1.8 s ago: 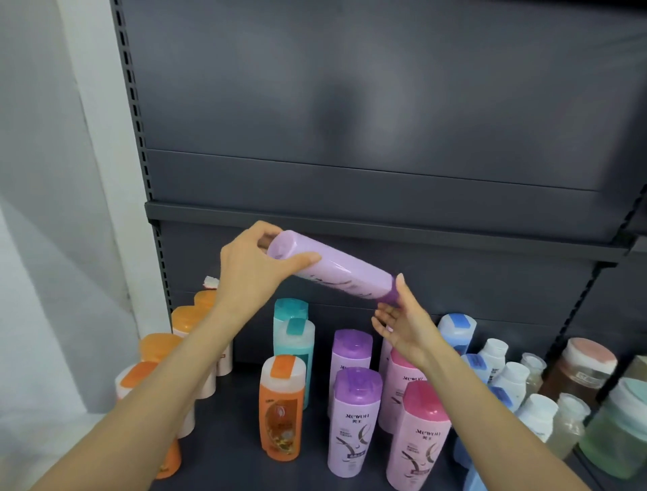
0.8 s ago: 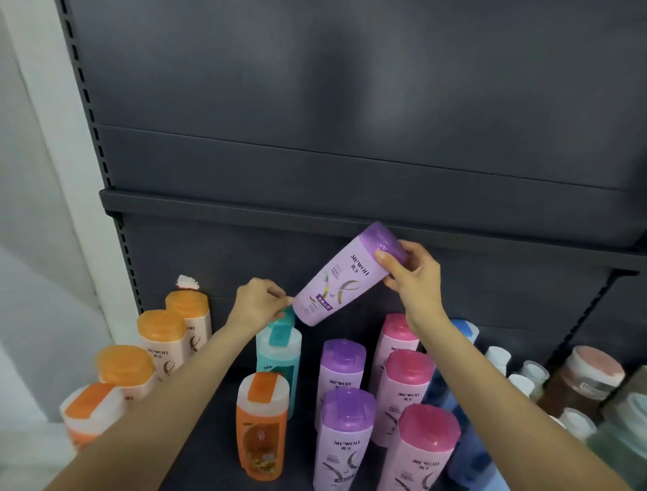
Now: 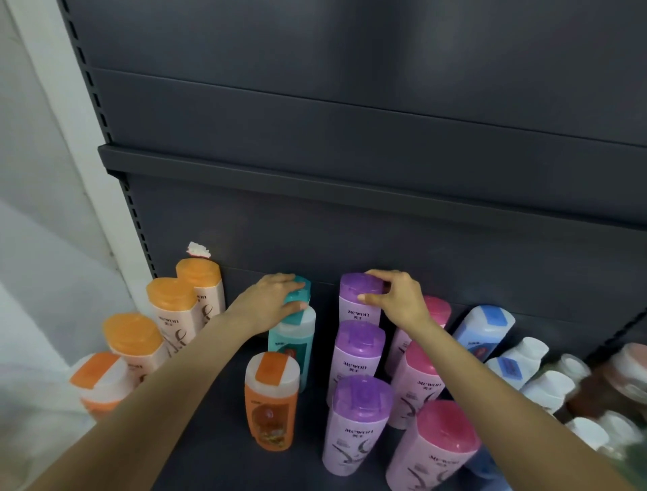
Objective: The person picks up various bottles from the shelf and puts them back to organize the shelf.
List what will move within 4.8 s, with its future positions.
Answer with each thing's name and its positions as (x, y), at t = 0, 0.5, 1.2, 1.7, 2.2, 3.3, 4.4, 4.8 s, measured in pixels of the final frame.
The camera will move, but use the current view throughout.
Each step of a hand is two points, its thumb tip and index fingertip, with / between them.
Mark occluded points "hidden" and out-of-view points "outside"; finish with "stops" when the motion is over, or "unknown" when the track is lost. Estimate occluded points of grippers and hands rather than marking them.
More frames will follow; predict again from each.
lilac shampoo bottle with purple cap: (358, 309) (355, 312) (364, 343) stops
lilac shampoo bottle with purple cap: (354, 362) (354, 362) (353, 359) (359, 351) (408, 277) (414, 262) (375, 267) (384, 278)
left hand: (304, 302)/(305, 277) (304, 302)/(305, 277) (306, 321)/(309, 296) (301, 328)/(309, 307) (374, 307)/(368, 263) (360, 297)/(354, 229) (312, 264)/(317, 269) (350, 295)/(348, 274)
right hand: (358, 296)/(364, 271) (362, 312)/(367, 288) (352, 334)/(356, 313) (360, 330)/(368, 299) (464, 230)/(471, 205) (461, 259)/(456, 252) (434, 254)/(450, 241) (423, 241)/(452, 226)

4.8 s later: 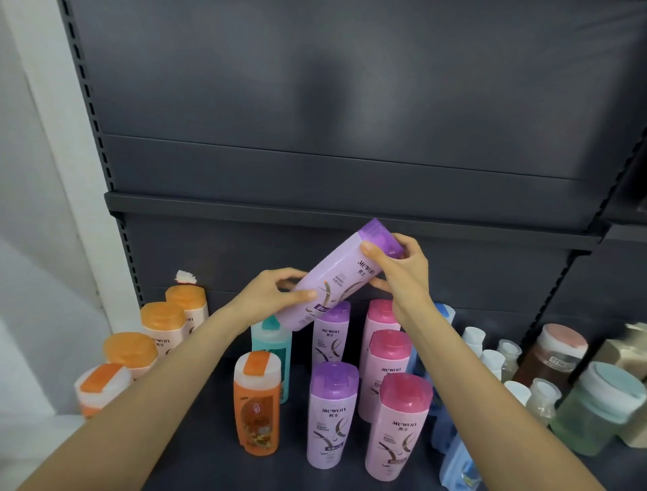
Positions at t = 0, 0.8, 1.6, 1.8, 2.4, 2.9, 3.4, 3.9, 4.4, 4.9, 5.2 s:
lilac shampoo bottle with purple cap: (340, 275) (320, 305) (306, 347) (301, 348) outside stops
lilac shampoo bottle with purple cap: (331, 415) (331, 415) (331, 415) (331, 415) (331, 415) (332, 415) (326, 422) (344, 382) (337, 368) (326, 356) (326, 362)
left hand: (316, 291)/(314, 278) (303, 324)/(301, 295) (292, 341)/(289, 316) (294, 341)/(290, 317) (280, 352)/(276, 333) (275, 386)/(276, 351) (312, 443)/(311, 381) (321, 421)/(300, 384) (309, 435)/(290, 361) (293, 410)/(274, 336) (294, 394)/(297, 354)
right hand: (363, 244)/(384, 234) (333, 283)/(344, 266) (329, 343)/(338, 321) (329, 346)/(338, 324) (334, 351)/(333, 327) (332, 392)/(324, 356) (348, 388)/(348, 346) (340, 361)/(378, 334) (371, 353)/(380, 310) (369, 337)/(384, 309) (356, 339)/(380, 304)

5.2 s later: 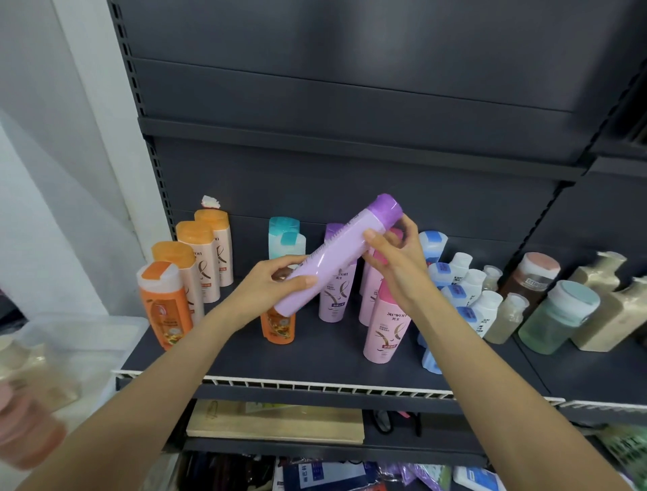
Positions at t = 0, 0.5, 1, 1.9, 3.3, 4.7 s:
lilac shampoo bottle with purple cap: (338, 255) (333, 260) (337, 267) (338, 312) (338, 320) (338, 320)
orange bottle with white and orange cap: (278, 318) (278, 318) (278, 318) (281, 303) (234, 266) (263, 227)
left hand: (314, 274)/(315, 249) (305, 272)/(310, 261) (322, 292)/(317, 265) (283, 270)/(296, 253) (190, 251)/(188, 213) (234, 230)/(221, 185)
right hand: (363, 234)/(383, 212) (374, 233)/(375, 230) (357, 222)/(377, 216) (340, 295)/(340, 269) (266, 297)/(269, 262) (299, 261)/(299, 227)

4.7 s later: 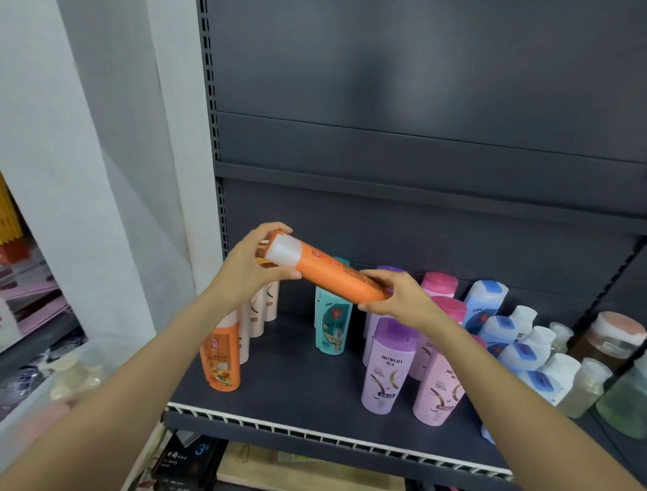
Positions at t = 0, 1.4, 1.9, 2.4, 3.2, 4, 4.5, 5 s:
orange bottle with white and orange cap: (326, 270) (334, 341) (332, 345) stops
teal bottle with white and teal cap: (333, 316) (333, 316) (333, 316) (333, 316) (331, 288) (304, 242) (301, 237) (300, 233)
left hand: (299, 272)/(291, 228) (339, 318)/(336, 298) (336, 323)/(336, 300) (340, 280)/(334, 269) (333, 284)/(325, 261) (278, 211)/(275, 218) (274, 231)/(274, 198) (273, 232)/(277, 202)
right hand: (357, 307)/(357, 270) (379, 331)/(380, 319) (378, 330)/(380, 319) (387, 294)/(387, 276) (372, 286)/(372, 270) (329, 268)/(336, 241) (328, 272)/(336, 218) (325, 266)/(340, 229)

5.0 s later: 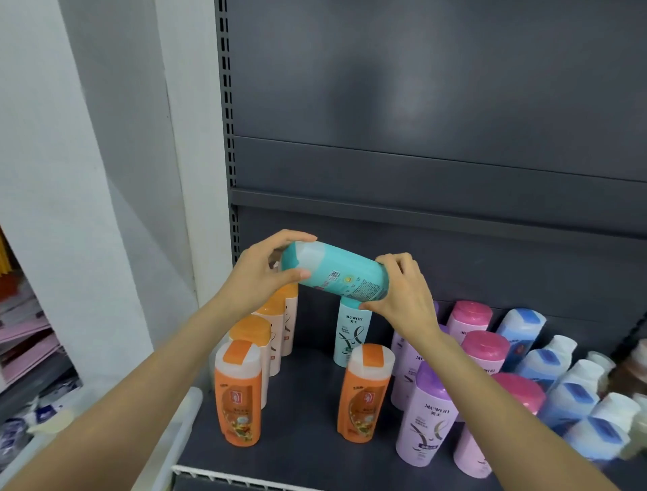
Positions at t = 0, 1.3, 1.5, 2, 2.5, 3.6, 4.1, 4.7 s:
teal bottle with white and teal cap: (336, 270) (356, 271) (365, 275) (367, 297) (361, 327) (355, 341) stops
pale aqua bottle with teal cap: (352, 330) (352, 330) (352, 330) (352, 330) (352, 330) (365, 302) (367, 297) (350, 259)
left hand: (308, 272)/(314, 240) (360, 250)/(343, 230) (376, 239)/(353, 229) (384, 268)/(370, 250) (375, 311)/(369, 291) (367, 297)/(359, 281) (365, 293)/(362, 270) (326, 257)/(320, 225)
right hand: (359, 305)/(374, 263) (357, 293)/(362, 262) (370, 292)/(366, 268) (399, 311)/(393, 287) (419, 337)/(408, 319) (413, 307)/(404, 295) (406, 301)/(397, 288) (369, 290)/(371, 259)

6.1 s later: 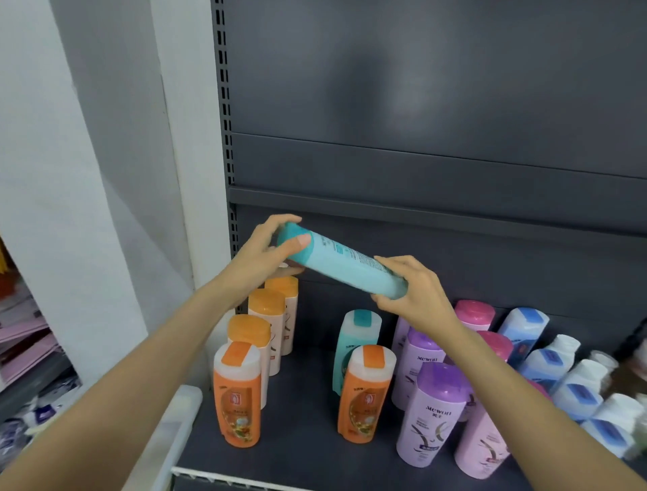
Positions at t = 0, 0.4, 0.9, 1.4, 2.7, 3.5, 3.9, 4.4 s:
pale aqua bottle with teal cap: (342, 262) (365, 258) (377, 259) (376, 293) (364, 307) stops
left hand: (306, 239)/(305, 220) (358, 239)/(345, 210) (374, 234)/(365, 206) (377, 273)/(373, 249) (361, 295)/(358, 276) (262, 286)/(259, 288) (267, 291)/(261, 294) (267, 292)/(258, 291)
right hand: (374, 295)/(375, 256) (376, 286)/(378, 254) (387, 275)/(386, 255) (417, 305)/(409, 291) (400, 296)/(393, 287) (287, 287)/(281, 270) (288, 294)/(289, 274) (297, 302)/(302, 279)

